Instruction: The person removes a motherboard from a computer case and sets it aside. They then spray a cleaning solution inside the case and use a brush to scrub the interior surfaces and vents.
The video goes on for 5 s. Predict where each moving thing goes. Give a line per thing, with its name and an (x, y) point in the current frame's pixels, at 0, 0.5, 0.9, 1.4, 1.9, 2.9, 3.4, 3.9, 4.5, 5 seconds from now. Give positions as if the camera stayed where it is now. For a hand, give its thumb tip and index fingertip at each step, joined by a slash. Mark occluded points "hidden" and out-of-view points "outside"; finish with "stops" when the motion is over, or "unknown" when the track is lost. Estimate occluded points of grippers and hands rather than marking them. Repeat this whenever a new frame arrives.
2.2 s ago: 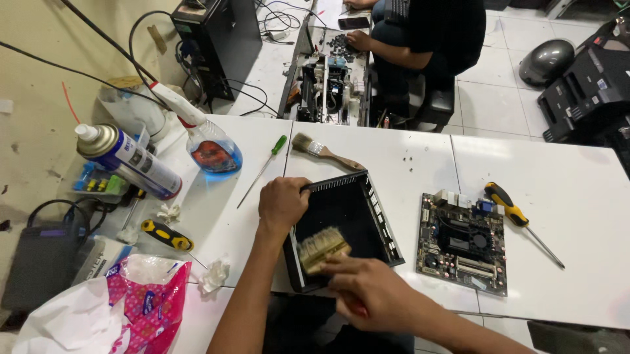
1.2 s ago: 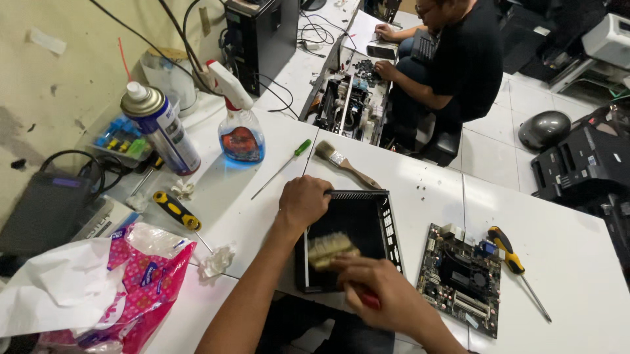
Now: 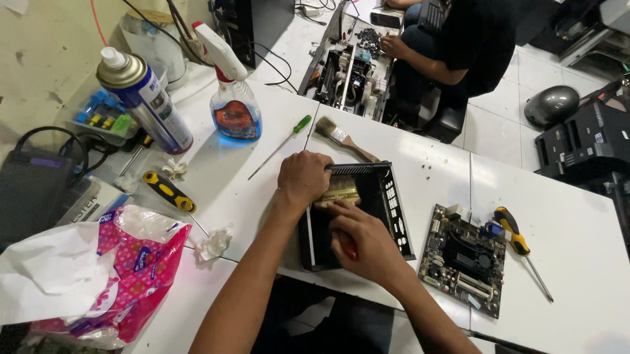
black computer case: (356, 208) (349, 217) (347, 218) (345, 220) (341, 222) (345, 213) stops
wide paintbrush with red-tipped handle: (339, 208) (369, 203) (368, 203) (372, 208) (374, 212) (347, 212) (346, 220) (335, 253) (334, 263) (332, 245)
right hand: (337, 245)/(330, 240) (363, 235)/(360, 230) (365, 234)/(358, 230) (364, 239)/(359, 231) (366, 246)/(374, 247) (343, 256)/(352, 253) (351, 260)/(357, 267) (336, 283)/(344, 291) (328, 289)/(343, 295) (329, 274)/(337, 277)

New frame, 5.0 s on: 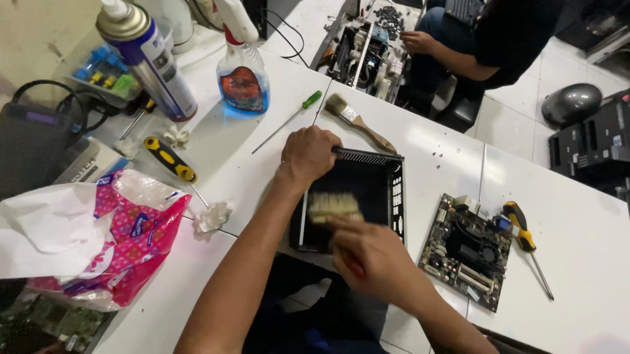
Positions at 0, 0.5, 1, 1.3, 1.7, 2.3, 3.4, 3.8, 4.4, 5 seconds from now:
black computer case: (352, 198) (352, 205) (352, 201) (354, 200) (354, 206) (356, 204) (352, 208) (354, 203) (365, 189) (363, 187)
wide paintbrush with red-tipped handle: (338, 224) (345, 212) (346, 187) (334, 227) (358, 250) (346, 255) (356, 197) (454, 187) (367, 243) (340, 202)
left hand: (334, 153)/(341, 146) (335, 153)/(341, 145) (334, 154)/(340, 147) (337, 156)/(342, 151) (340, 155)/(342, 146) (343, 157)/(343, 149) (337, 154)/(345, 152) (338, 156)/(341, 147) (314, 173)/(304, 169) (315, 174)/(316, 158)
right hand: (332, 253)/(340, 257) (337, 243)/(338, 244) (335, 231)/(340, 229) (333, 262)/(334, 261) (349, 281)/(353, 280) (344, 311)/(348, 306) (329, 189)/(350, 211) (487, 162)/(490, 163) (353, 285)/(373, 291) (326, 236)/(343, 242)

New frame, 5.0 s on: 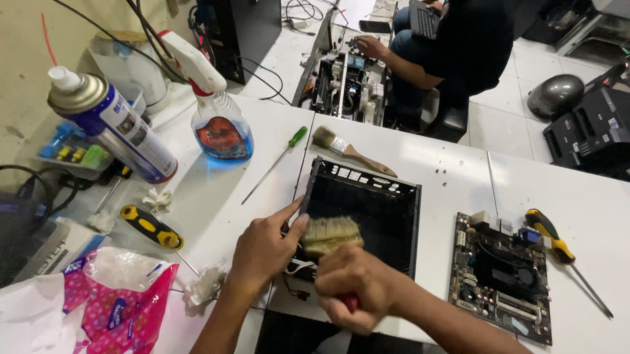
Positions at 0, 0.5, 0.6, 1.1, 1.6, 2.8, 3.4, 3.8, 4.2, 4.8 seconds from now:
black computer case: (361, 222) (356, 224) (356, 224) (359, 242) (357, 245) (319, 258) (320, 257) (320, 256) (322, 258) (324, 261)
wide paintbrush with red-tipped handle: (337, 250) (331, 210) (330, 196) (342, 225) (374, 222) (343, 208) (346, 212) (347, 209) (347, 222) (347, 251)
left hand: (305, 216)/(304, 198) (306, 217)/(300, 201) (306, 217)/(300, 201) (308, 225)/(307, 207) (305, 222)/(303, 206) (290, 218)/(300, 194) (289, 219)/(302, 195) (289, 217)/(302, 195) (289, 205)/(297, 195) (286, 206)/(293, 195)
right hand: (327, 295)/(348, 299) (327, 229)/(340, 243) (327, 218)/(338, 231) (358, 246)/(366, 266) (378, 203)/(378, 218) (328, 194)/(359, 213) (325, 210)/(358, 228) (340, 192)/(360, 221) (352, 211)/(354, 215) (371, 259)/(367, 235)

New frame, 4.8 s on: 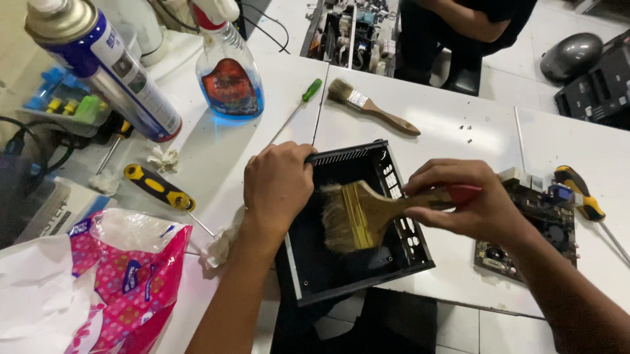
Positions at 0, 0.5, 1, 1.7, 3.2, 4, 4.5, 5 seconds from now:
black computer case: (348, 224) (347, 216) (348, 220) (350, 213) (344, 225) (356, 219) (342, 193) (362, 193)
wide paintbrush with red-tipped handle: (382, 209) (390, 235) (373, 217) (367, 214) (347, 196) (475, 155) (491, 140) (464, 147)
left hand: (307, 166)/(313, 155) (305, 167)/(314, 154) (300, 166)/(310, 167) (300, 165)/(309, 163) (296, 174)/(306, 168) (314, 200)/(323, 151) (400, 229)/(396, 241) (283, 169)/(306, 167)
right hand: (409, 218)/(405, 191) (399, 264)/(405, 248) (377, 242)/(382, 228) (374, 235)/(374, 223) (358, 209)/(347, 202) (563, 141)/(542, 138) (565, 156)/(549, 164) unknown

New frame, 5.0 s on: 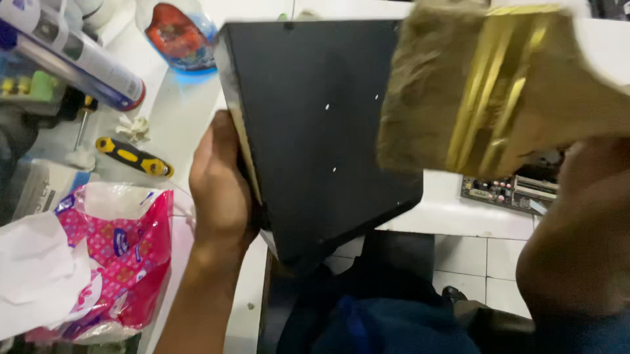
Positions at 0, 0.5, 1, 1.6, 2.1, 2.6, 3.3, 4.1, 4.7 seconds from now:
black computer case: (320, 133) (325, 179) (316, 190) (304, 189) (304, 184) (302, 182) (310, 162) (314, 152) (314, 149)
wide paintbrush with red-tipped handle: (437, 65) (348, 88) (318, 35) (371, 38) (361, 54) (354, 59) (371, 46) (385, 47) (404, 32)
left hand: (219, 116)/(251, 112) (258, 159)/(249, 145) (271, 147)/(264, 113) (293, 109)/(275, 123) (298, 111)/(272, 117) (307, 113)/(293, 95) (320, 88)/(315, 82) (296, 74)/(290, 87) (302, 89)/(303, 73)

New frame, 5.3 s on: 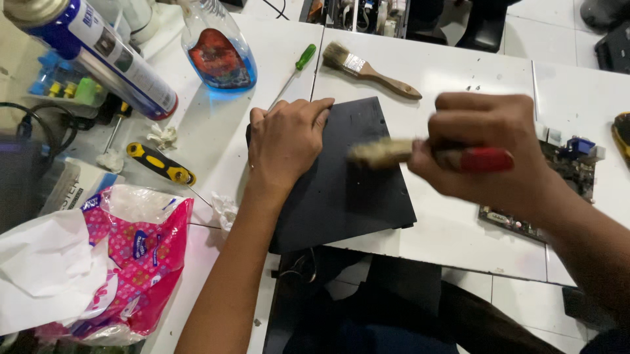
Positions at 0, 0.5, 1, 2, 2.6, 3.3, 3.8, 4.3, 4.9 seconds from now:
black computer case: (333, 175) (330, 174) (340, 168) (348, 162) (345, 161) (342, 159) (347, 167) (344, 164) (341, 156)
wide paintbrush with red-tipped handle: (418, 154) (415, 169) (427, 90) (395, 68) (394, 99) (378, 87) (380, 102) (374, 118) (392, 154)
left hand: (325, 114)/(333, 103) (326, 97)/(328, 101) (331, 99)/(332, 81) (336, 104)/(344, 84) (333, 107)/(342, 87) (329, 105)/(337, 86) (333, 106)/(342, 89) (327, 109)/(336, 90) (320, 105)/(327, 89)
right hand: (412, 136)/(438, 159) (407, 173)/(431, 188) (435, 92)/(449, 72) (385, 37)/(402, 84) (384, 43)/(399, 103) (369, 62)/(383, 103) (363, 90)/(382, 125) (357, 109)/(381, 142) (367, 137)/(396, 176)

